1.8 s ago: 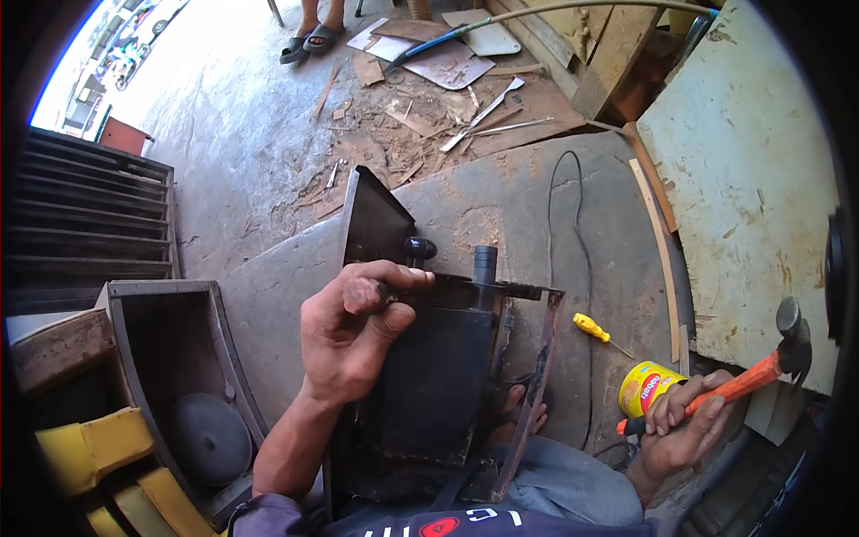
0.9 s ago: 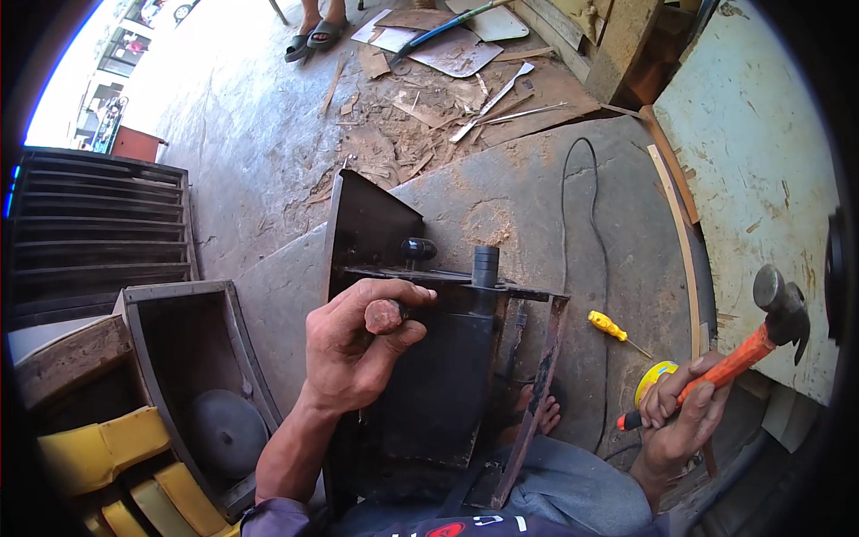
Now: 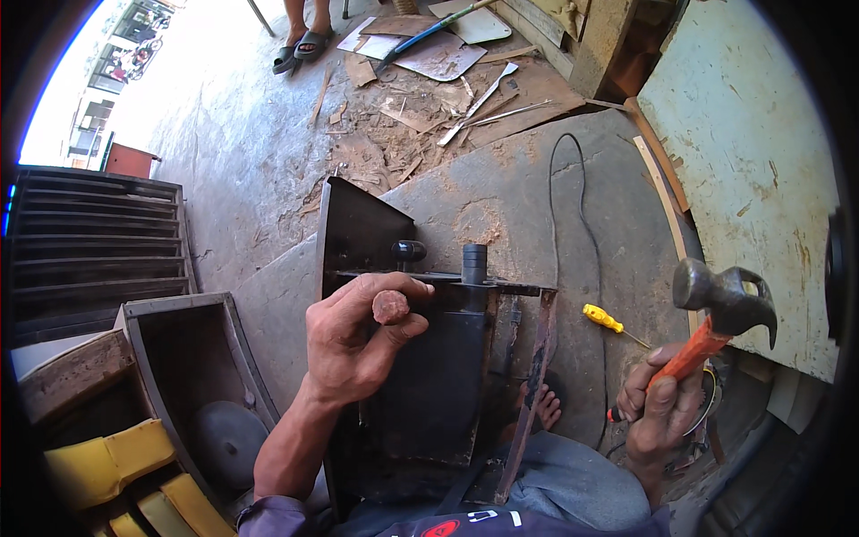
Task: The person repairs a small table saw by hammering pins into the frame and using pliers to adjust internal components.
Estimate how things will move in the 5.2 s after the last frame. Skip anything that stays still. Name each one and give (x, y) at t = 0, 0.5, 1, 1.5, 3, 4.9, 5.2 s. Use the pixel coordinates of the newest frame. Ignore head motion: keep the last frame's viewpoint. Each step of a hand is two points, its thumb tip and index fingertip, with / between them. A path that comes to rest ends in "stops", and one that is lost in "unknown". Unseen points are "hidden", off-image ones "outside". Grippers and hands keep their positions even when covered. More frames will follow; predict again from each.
claw hammer with orange handle: (698, 346) (642, 337) (585, 350) hidden (699, 334) (672, 276) (662, 272)
long dark screwdriver with worn handle: (392, 307) (434, 313) (468, 312) (438, 304) (370, 314) (293, 316) (318, 315)
left hand: (420, 320)/(418, 291) (438, 323)/(438, 300) (459, 324)/(460, 292) (439, 313)/(437, 292) (403, 320)/(399, 293) (324, 333)/(305, 294) (365, 324)/(327, 292)
right hand: (671, 384)/(656, 354) (611, 396)/(617, 348) (674, 456)/(671, 413) (724, 530)/(747, 461) (681, 360)/(657, 340) (643, 303)/(639, 303) (632, 302)/(630, 301)

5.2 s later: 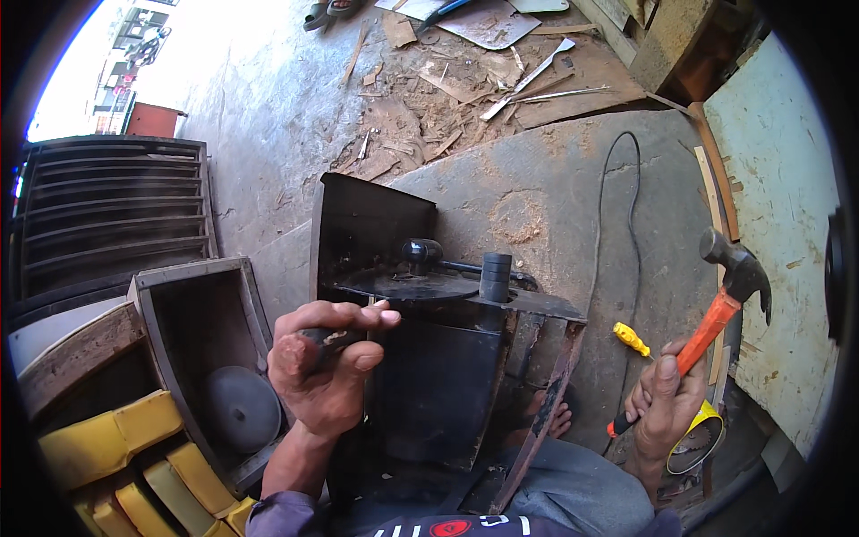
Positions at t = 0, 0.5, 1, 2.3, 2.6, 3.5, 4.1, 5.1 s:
claw hammer with orange handle: (707, 329) (705, 332) (695, 331) hidden (734, 390) (640, 327) hidden (641, 389)
long dark screwdriver with worn handle: (322, 345) (338, 349) (346, 347) (392, 310) (351, 370) (236, 480) (510, 411) (558, 362)
left hand: (375, 358)/(334, 317) (407, 360)/(361, 321) (415, 363)/(371, 320) (427, 329)/(409, 309) (378, 353)/(357, 336) (133, 425)/(165, 424) (499, 525)/(497, 510) (441, 474)/(456, 451)
right hand: (669, 357)/(667, 349) (667, 364)/(666, 354) (655, 368)/(654, 355) outside/(719, 496) (703, 421)/(691, 404) (631, 351)/(638, 351) (526, 473)/(503, 418) (530, 411)/(531, 395)

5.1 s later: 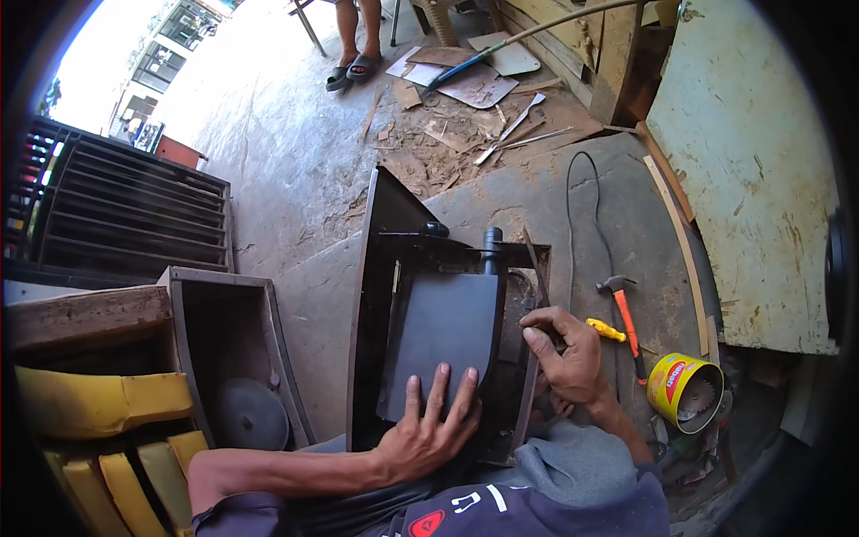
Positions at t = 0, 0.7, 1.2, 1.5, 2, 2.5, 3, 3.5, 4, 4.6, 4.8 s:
long dark screwdriver with worn handle: (544, 295) (550, 300) (481, 287) (593, 298) (699, 308) (554, 338) (622, 347) stops
black blade cover with dust spout: (443, 342) (439, 373) (392, 388) (667, 180) (645, 272) stops
left hand: (458, 426)/(471, 398) (470, 473)/(487, 437) (286, 372)/(298, 363) (212, 172)/(235, 80) (384, 328)/(367, 297) (380, 335)/(376, 302) stops
right hand: (529, 334)/(527, 323) (528, 342)/(528, 330) (513, 411)/(481, 317) (675, 304)/(674, 269) (664, 306)/(685, 296) (557, 343)/(548, 329) (500, 350)/(498, 337) (493, 339)/(498, 332) (619, 268)/(640, 255) (489, 327)/(489, 307) (497, 338)/(490, 313)

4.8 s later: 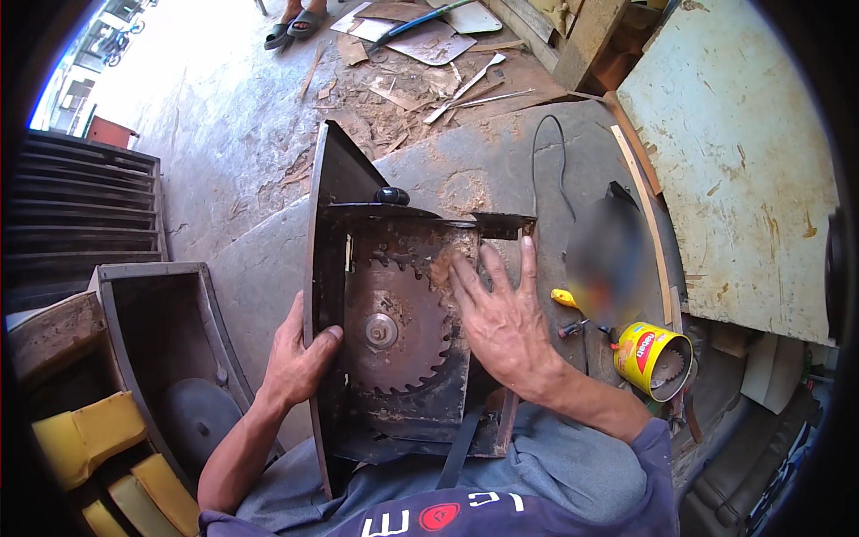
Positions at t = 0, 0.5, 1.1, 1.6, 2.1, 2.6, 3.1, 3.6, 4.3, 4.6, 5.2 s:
small black table saw: (405, 329) (408, 328) (406, 333) (390, 319) (376, 290) (372, 262) (359, 288) (372, 274) stops
left hand: (334, 332)/(329, 291) (328, 343)/(312, 285) (330, 332)/(312, 282) (307, 334)/(282, 292) (271, 283)/(272, 238) (276, 224)/(286, 190) (313, 198)/(328, 185) (332, 187)/(347, 183) (337, 192)/(343, 195) (340, 199)/(348, 189) (332, 199)/(346, 181)
right hand: (470, 319)/(459, 290) (510, 276)/(526, 241) (573, 276)/(557, 276) (542, 343)/(544, 335) (561, 385)/(562, 385) (628, 451)/(625, 449) (616, 434)/(622, 433) (523, 276)/(509, 242) (467, 251)/(488, 234) (469, 265)/(489, 248) (475, 267)/(491, 250)

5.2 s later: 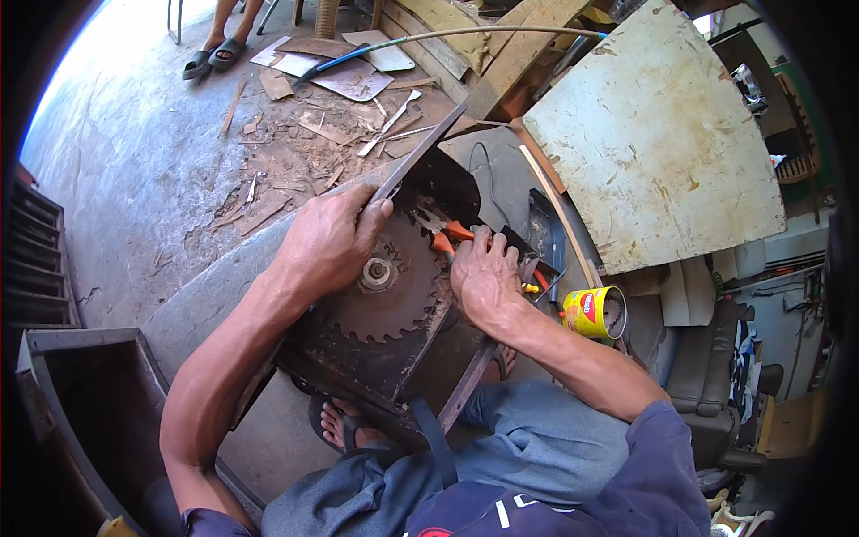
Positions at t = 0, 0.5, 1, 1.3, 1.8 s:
orange-handled pliers: (447, 235) (446, 236) (446, 230) (443, 218) (423, 207)
left hand: (385, 205)/(376, 192) (384, 213)/(366, 208) (384, 212)/(363, 213) (390, 212)/(366, 216) (394, 210)/(370, 213)
right hand: (467, 266)/(475, 250) (466, 269)/(467, 250) (462, 280)/(469, 247) (471, 254)/(464, 230) (463, 224)/(468, 213)

